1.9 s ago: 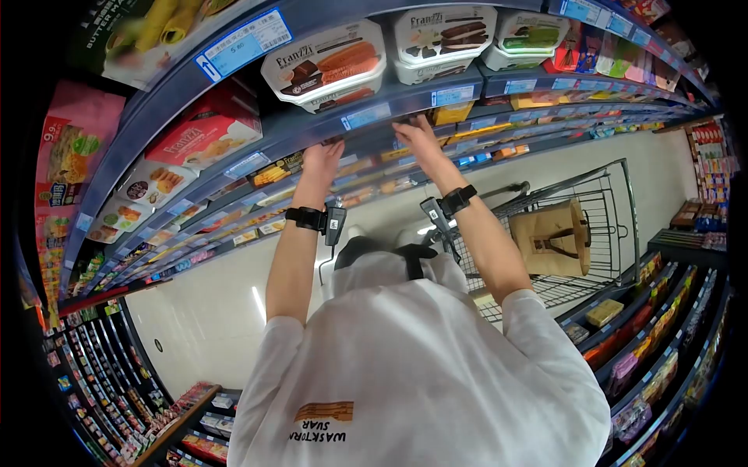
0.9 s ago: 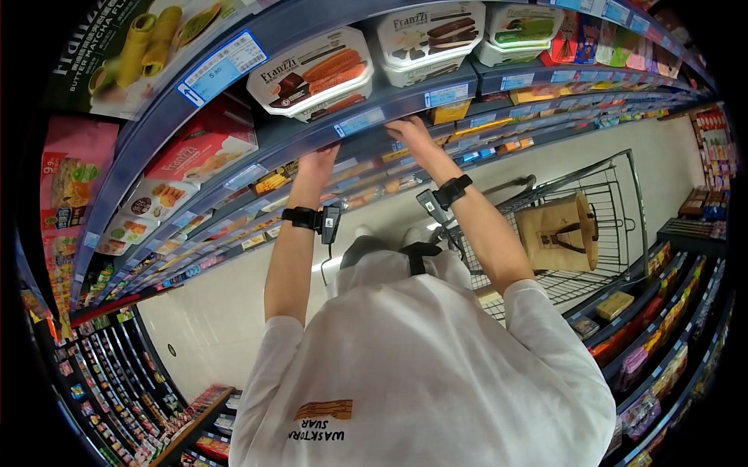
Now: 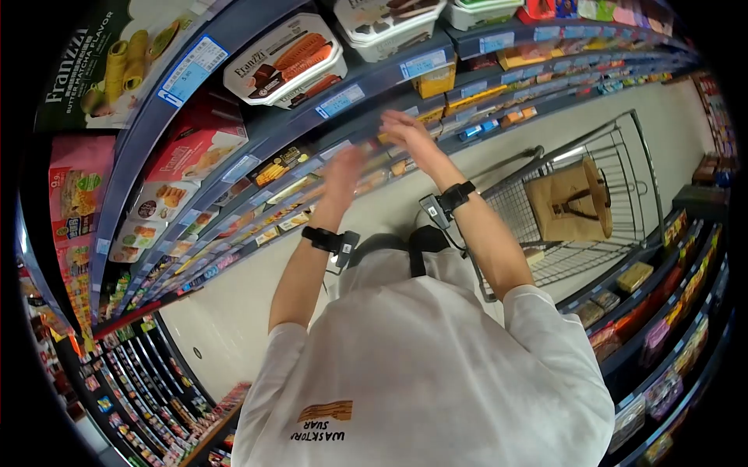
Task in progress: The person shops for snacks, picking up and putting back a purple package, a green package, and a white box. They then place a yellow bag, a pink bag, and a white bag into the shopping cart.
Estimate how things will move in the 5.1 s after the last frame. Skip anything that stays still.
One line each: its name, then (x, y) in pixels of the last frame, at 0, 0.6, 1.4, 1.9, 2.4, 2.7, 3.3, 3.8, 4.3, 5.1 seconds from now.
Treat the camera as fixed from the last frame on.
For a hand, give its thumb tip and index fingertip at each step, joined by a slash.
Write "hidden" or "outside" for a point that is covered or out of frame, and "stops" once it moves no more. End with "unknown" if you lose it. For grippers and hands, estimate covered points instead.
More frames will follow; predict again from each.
flat cream snack box: (532, 258) (532, 258) (532, 258) (532, 258) (520, 261) (520, 260) (534, 245) (525, 293) (410, 345) (364, 158)
left hand: (351, 153)/(355, 147) (448, 262)/(452, 261) (496, 286)/(496, 284) (497, 266)/(497, 266) (502, 260)/(497, 263) (499, 259)/(495, 266) (519, 251)/(505, 246) (481, 326)/(461, 315) (380, 376)/(345, 368) (339, 211)/(306, 197)
right hand: (389, 125)/(388, 114) (471, 268)/(470, 261) (535, 297)/(532, 290) (543, 271)/(538, 267) (541, 256)/(539, 250) (544, 255)/(538, 249) (562, 235)/(559, 234) (580, 297)/(588, 274) (482, 332)/(490, 301) (421, 153)/(430, 122)

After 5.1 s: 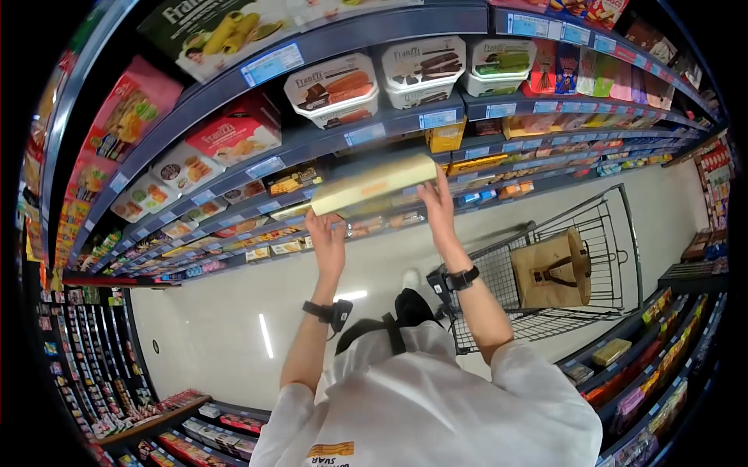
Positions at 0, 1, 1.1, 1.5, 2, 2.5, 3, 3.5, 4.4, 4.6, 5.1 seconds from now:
metal shopping cart: (543, 274) (543, 274) (543, 274) (543, 274) (543, 274) (536, 280) (543, 288) (545, 303) (514, 337) (511, 347) (528, 346)
flat cream snack box: (374, 183) (373, 158) (372, 159) (371, 160) hidden hidden hidden hidden hidden hidden hidden
left hand: (341, 225)/(317, 206) (337, 168)/(331, 160) (336, 167)/(331, 158) (335, 165)/(328, 157) (335, 171)/(327, 162) (400, 269)/(406, 264) (414, 299)/(433, 292) (426, 299)/(444, 297) (407, 326)/(410, 322) (403, 331)/(406, 327) (421, 333)/(424, 330)
right hand: (421, 189)/(433, 166) (408, 155)/(427, 139) (406, 154)/(427, 139) (403, 151)/(422, 139) (427, 196)/(427, 188) (452, 323)/(458, 328) (446, 348)/(458, 343) (444, 362)/(458, 360) (413, 387)/(430, 392) (407, 385)/(426, 395) (421, 389)/(441, 394)

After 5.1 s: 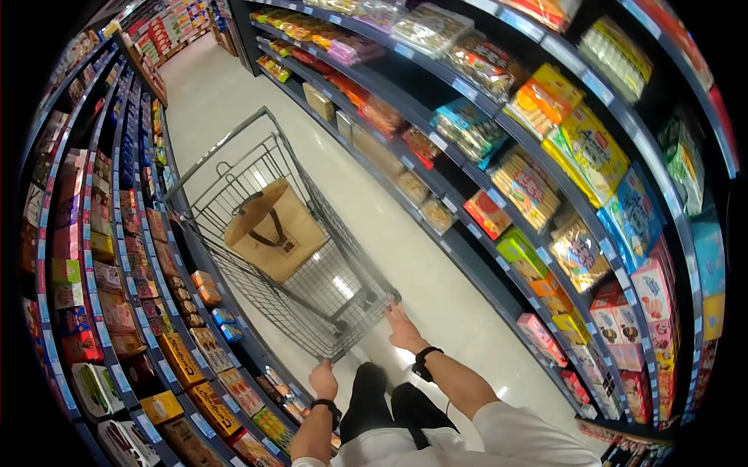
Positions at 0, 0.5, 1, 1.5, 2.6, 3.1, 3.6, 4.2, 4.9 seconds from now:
metal shopping cart: (290, 248) (257, 204) (244, 163) (225, 128) (225, 83) (217, 75) (215, 70) (208, 63) (211, 60)
left hand: (331, 365)/(329, 363) (307, 322)/(305, 320) (267, 273)/(267, 269) (234, 215)/(238, 214) (223, 136)/(226, 136) (211, 113)/(213, 114) (208, 92)/(207, 94) (201, 83)/(201, 85) (201, 78)/(201, 80)
right hand: (390, 336)/(387, 310) (368, 279)/(359, 263) (331, 225)/(317, 212) (293, 171)/(284, 163) (261, 100)/(261, 91) (246, 85)/(246, 77) (236, 72)/(236, 65) (228, 66)/(229, 62) (227, 65)/(229, 60)

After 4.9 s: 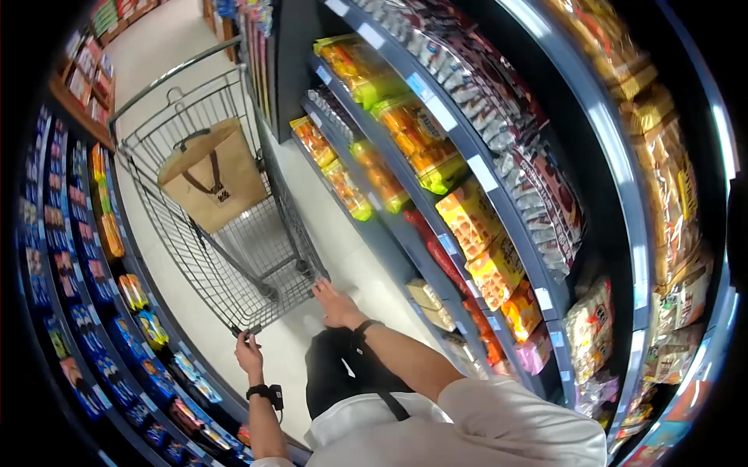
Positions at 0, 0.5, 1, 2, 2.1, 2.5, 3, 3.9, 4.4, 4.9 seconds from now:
metal shopping cart: (222, 204) (225, 192) (218, 174) (218, 167) stops
orange bread bag with green ends: (418, 142) (418, 142) (418, 142) (418, 142) (408, 147) (409, 155) (416, 156) (246, 207) (237, 228) (244, 233)
left hand: (251, 335)/(247, 330) (251, 324)/(246, 320) (242, 305)/(240, 308) (389, 128)/(383, 110) (397, 122)/(387, 101) (396, 119)/(382, 105) (405, 107)/(399, 99) (204, 235)/(196, 235) (194, 256)/(192, 258) (205, 250)/(204, 252)
right hand: (326, 318)/(315, 285) (331, 304)/(318, 274) (317, 286)/(307, 253) (428, 192)/(437, 181) (430, 186)/(438, 181) (443, 191)/(447, 193) (445, 206)/(447, 203) (284, 209)/(296, 195) (262, 223)/(275, 206) (261, 222)/(272, 213)

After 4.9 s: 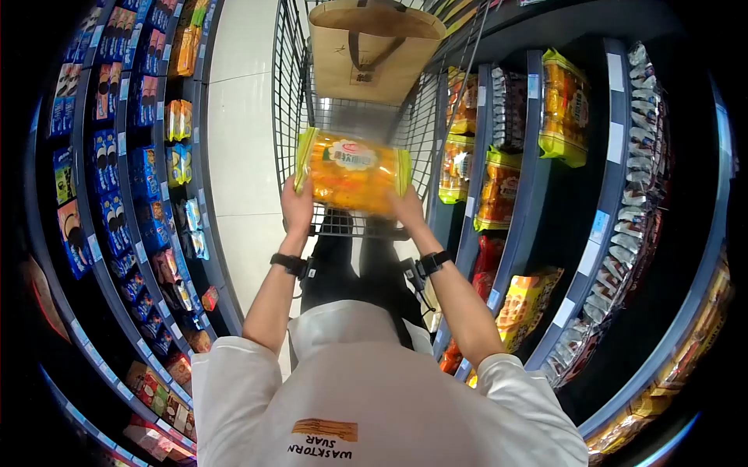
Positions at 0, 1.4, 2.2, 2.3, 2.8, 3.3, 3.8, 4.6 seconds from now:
metal shopping cart: (362, 105) (363, 110) (355, 114) (354, 110) (375, 84) (374, 102) (361, 108) (361, 108)
yellow waffle snack bag: (512, 327) (512, 327) (512, 327) (512, 327) (512, 327) (512, 327) (506, 384) (511, 395)
left hand: (308, 180)/(302, 177) (348, 223)/(343, 216) (371, 218)/(367, 212) (384, 221)/(380, 217) (382, 254)/(389, 223) (392, 268)/(388, 252) (487, 328)/(489, 321) (517, 341)/(506, 343)
right hand: (386, 193)/(399, 185) (383, 257)/(388, 234) (385, 258)/(392, 238) (392, 262)/(397, 245) (432, 322)/(434, 315) (442, 354)/(442, 348) (476, 356)/(477, 355) (488, 376)/(488, 371)

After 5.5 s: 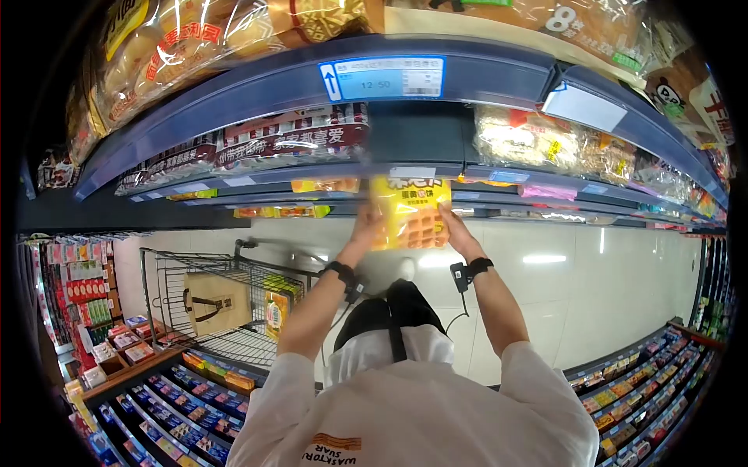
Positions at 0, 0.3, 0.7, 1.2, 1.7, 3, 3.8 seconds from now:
metal shopping cart: (231, 306) (231, 306) (231, 306) (231, 306) (231, 306) (218, 317) (218, 315)
yellow waffle snack bag: (410, 211) (413, 226) (378, 257) (280, 314) (267, 324) (272, 304) (272, 304)
left hand: (386, 216)/(379, 208) (384, 247)/(378, 238) (349, 296)/(344, 284) (271, 360)/(259, 349) (261, 354)/(265, 357) (276, 333)/(278, 332) (305, 343)/(292, 333)
right hand: (441, 207)/(432, 207) (440, 236)/(433, 232) (405, 274)/(401, 266) (283, 317)/(286, 315) (248, 320)/(255, 317) (254, 312)/(255, 304) (407, 310)/(407, 303)

